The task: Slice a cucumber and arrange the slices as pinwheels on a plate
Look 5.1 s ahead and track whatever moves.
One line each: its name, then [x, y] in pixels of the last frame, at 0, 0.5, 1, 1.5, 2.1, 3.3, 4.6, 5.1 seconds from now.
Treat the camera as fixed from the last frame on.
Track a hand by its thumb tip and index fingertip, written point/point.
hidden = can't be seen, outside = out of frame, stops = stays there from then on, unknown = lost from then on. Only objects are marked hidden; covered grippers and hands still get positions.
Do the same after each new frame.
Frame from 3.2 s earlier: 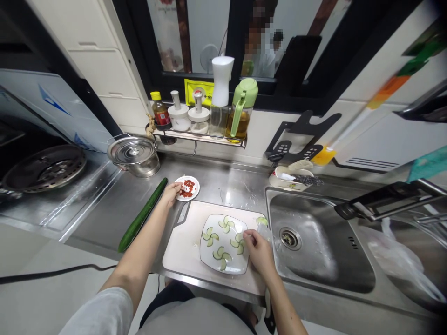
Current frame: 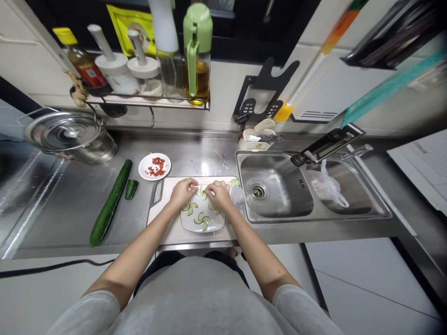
left hand: [196, 187]/[197, 184] [201, 191]/[202, 189] [202, 191]/[202, 189] [202, 189]/[203, 187] [157, 175]/[158, 174] [155, 166]/[156, 168] [208, 204]/[206, 199] [211, 206]/[209, 202]
right hand: [206, 189]/[206, 192] [204, 190]/[205, 193] [205, 190]/[206, 192] [208, 188]/[208, 190] [219, 188]/[219, 191] [224, 193]/[223, 195] [210, 206]/[207, 205] [212, 207]/[210, 208]

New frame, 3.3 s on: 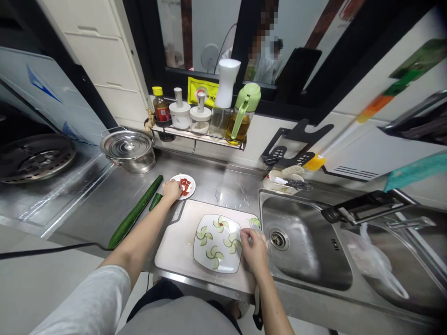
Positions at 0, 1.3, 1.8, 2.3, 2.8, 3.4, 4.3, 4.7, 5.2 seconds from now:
small red chili piece: hidden [226, 237] [227, 241] [233, 243] stops
left hand: [181, 186]/[181, 188] [225, 239]/[224, 234] [228, 243]/[227, 237] [223, 236]/[222, 234] [229, 241]/[228, 240] [230, 241]/[229, 239] [225, 230]/[225, 228] [205, 208]/[205, 206] [175, 191]/[177, 191]
right hand: [242, 232]/[240, 234] [227, 243]/[223, 240] [229, 244]/[226, 245] [235, 243]/[233, 244] [232, 243]/[232, 246] [236, 242]/[236, 243] [238, 240]/[236, 238] [236, 233]/[233, 232] [236, 231]/[233, 230]

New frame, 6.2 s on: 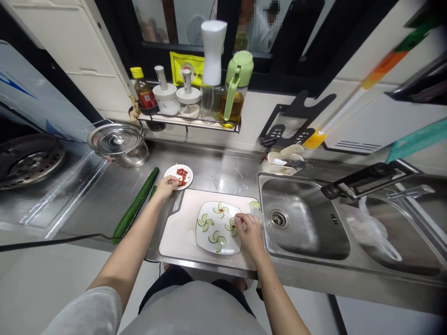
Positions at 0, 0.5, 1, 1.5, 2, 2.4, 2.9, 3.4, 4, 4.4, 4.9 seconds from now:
small red chili piece: hidden [200, 198] [220, 223] [220, 231] [219, 239] stops
left hand: [182, 181]/[179, 181] [202, 200]/[199, 196] [217, 224]/[218, 216] [219, 233]/[222, 225] [210, 232]/[212, 227] [213, 236]/[214, 233] [214, 238]/[214, 234] [214, 237]/[214, 234] [210, 225]/[211, 223] [189, 200]/[189, 198] [175, 180]/[175, 180]
right hand: [237, 218]/[234, 217] [234, 220]/[231, 219] [224, 225]/[222, 224] [222, 230]/[220, 234] [220, 237]/[219, 241] [219, 239]/[218, 243] [218, 239]/[218, 243] [219, 238]/[218, 240] [227, 231]/[225, 230] [234, 224]/[231, 223] [234, 221]/[232, 221]

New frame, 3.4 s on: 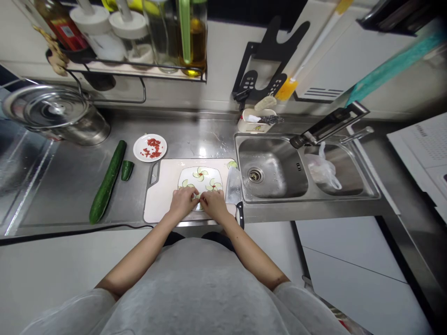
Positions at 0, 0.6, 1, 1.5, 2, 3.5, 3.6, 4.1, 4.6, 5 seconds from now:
small red chili piece: hidden hidden hidden hidden hidden [192, 203] [192, 203] [188, 186] stops
left hand: [198, 198]/[198, 195] [192, 188]/[193, 185] [167, 168]/[167, 166] [148, 150]/[148, 151] [150, 149]/[150, 151] [191, 207]/[196, 199] [189, 206]/[192, 197] [178, 185]/[177, 181] [183, 184]/[182, 181] [184, 185]/[184, 181]
right hand: [202, 197]/[202, 200] [209, 190]/[207, 190] [214, 182]/[211, 182] [214, 179]/[212, 180] [216, 179]/[214, 180] [196, 205]/[196, 208] [196, 203]/[195, 206] [190, 186]/[191, 188] stops

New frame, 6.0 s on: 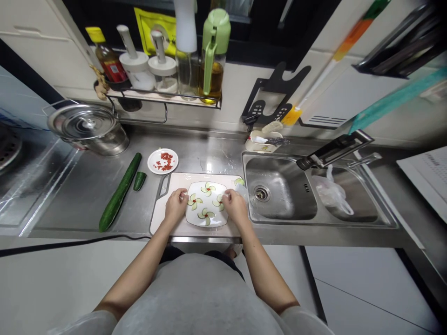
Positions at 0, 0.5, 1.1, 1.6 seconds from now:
square white plate with cucumber pinwheels: [207, 204] [207, 204] [207, 206] [227, 219]
small red chili piece: [208, 189] [208, 189] [207, 190] [226, 198]
small red chili piece: [220, 202] [220, 202] [221, 203] [244, 214]
small red chili piece: [206, 214] [206, 214] [206, 217] [228, 235]
small red chili piece: [194, 201] [194, 201] [193, 202] [211, 217]
left hand: [186, 196]/[187, 192] [184, 199]/[188, 197] [186, 199]/[187, 200] [205, 217]/[202, 212]
right hand: [225, 196]/[224, 193] [228, 207]/[229, 201] [230, 208]/[228, 204] [249, 212]/[251, 214]

